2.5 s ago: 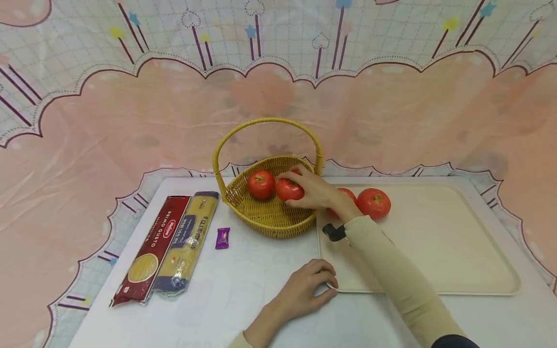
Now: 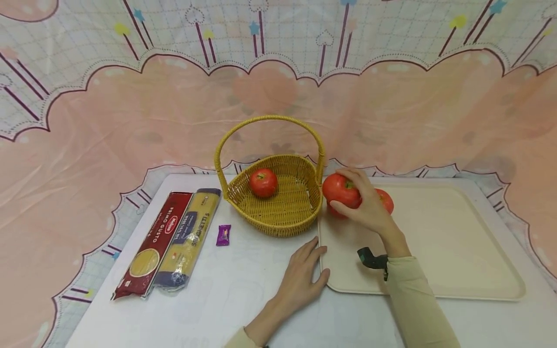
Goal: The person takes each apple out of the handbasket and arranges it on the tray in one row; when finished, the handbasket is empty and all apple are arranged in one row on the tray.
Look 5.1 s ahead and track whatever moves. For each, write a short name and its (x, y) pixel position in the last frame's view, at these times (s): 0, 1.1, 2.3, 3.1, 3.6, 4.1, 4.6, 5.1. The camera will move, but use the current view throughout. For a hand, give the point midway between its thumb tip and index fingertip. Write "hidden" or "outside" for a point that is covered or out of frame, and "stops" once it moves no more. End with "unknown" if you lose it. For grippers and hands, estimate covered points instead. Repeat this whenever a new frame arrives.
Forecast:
red apple: (340, 190) (362, 185) (380, 185) (396, 186) (403, 188) (406, 191) (406, 197) (406, 200)
right hand: (328, 188) (349, 182) (367, 180) (384, 178) (391, 180) (395, 183) (396, 187) (397, 189)

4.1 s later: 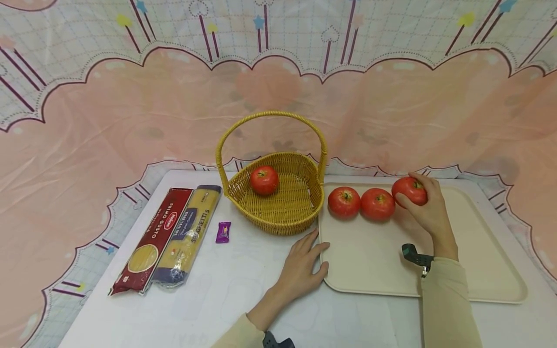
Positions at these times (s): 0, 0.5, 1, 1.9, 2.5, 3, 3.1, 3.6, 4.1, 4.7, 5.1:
red apple: (409, 191) (409, 197) (409, 200) (411, 205) stops
right hand: (398, 183) (399, 187) (399, 190) (400, 195) (404, 193) (404, 188) (403, 187) (388, 183) (364, 184) (334, 190) (321, 187)

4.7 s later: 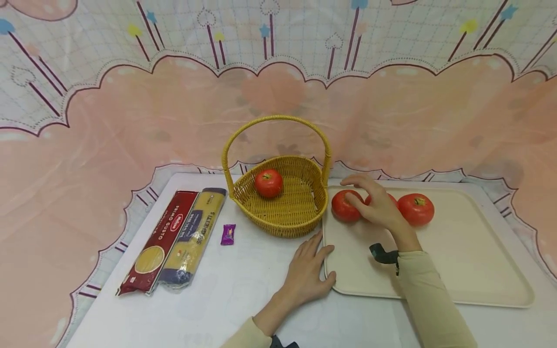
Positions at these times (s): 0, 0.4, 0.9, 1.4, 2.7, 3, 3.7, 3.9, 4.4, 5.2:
right hand: (338, 192) (325, 190) (309, 191) (300, 189) (281, 177) (277, 173) (271, 174) (269, 174) (265, 177) (262, 184)

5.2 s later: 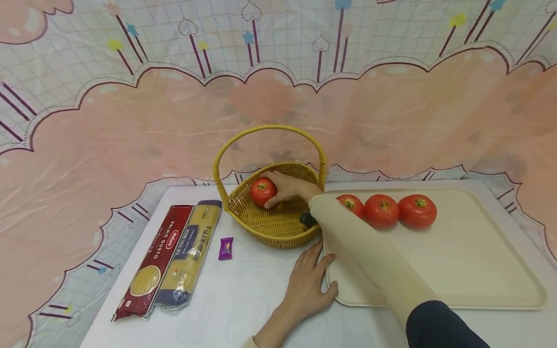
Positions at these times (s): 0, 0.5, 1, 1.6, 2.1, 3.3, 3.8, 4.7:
red apple: (264, 191) (265, 191) (264, 190) (272, 187) (278, 188) (295, 193) (304, 194) (318, 198)
right hand: (257, 191) (256, 191) (254, 189) (262, 186) (268, 186) (283, 192) (290, 194) (305, 197)

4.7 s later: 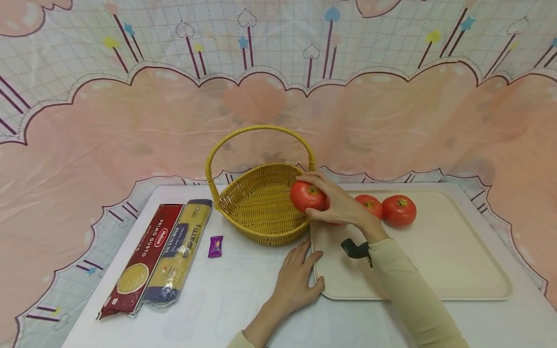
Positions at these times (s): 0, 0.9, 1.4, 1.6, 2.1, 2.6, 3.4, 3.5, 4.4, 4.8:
red apple: (307, 196) (327, 199) (340, 198) (343, 198) (356, 193) (370, 189) (381, 185) (383, 186) (400, 185) (406, 185)
right hand: (295, 196) (316, 200) (329, 199) (332, 199) (345, 194) (359, 188) (371, 185) (372, 184) (389, 181) (396, 180)

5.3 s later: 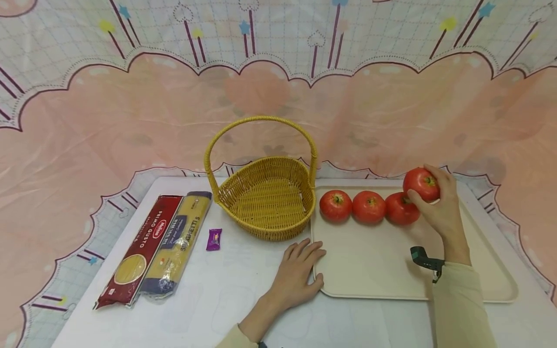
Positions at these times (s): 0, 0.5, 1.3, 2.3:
red apple: (421, 185) (430, 187) (438, 195) hidden
right hand: (410, 177) (420, 180) (430, 185) unknown

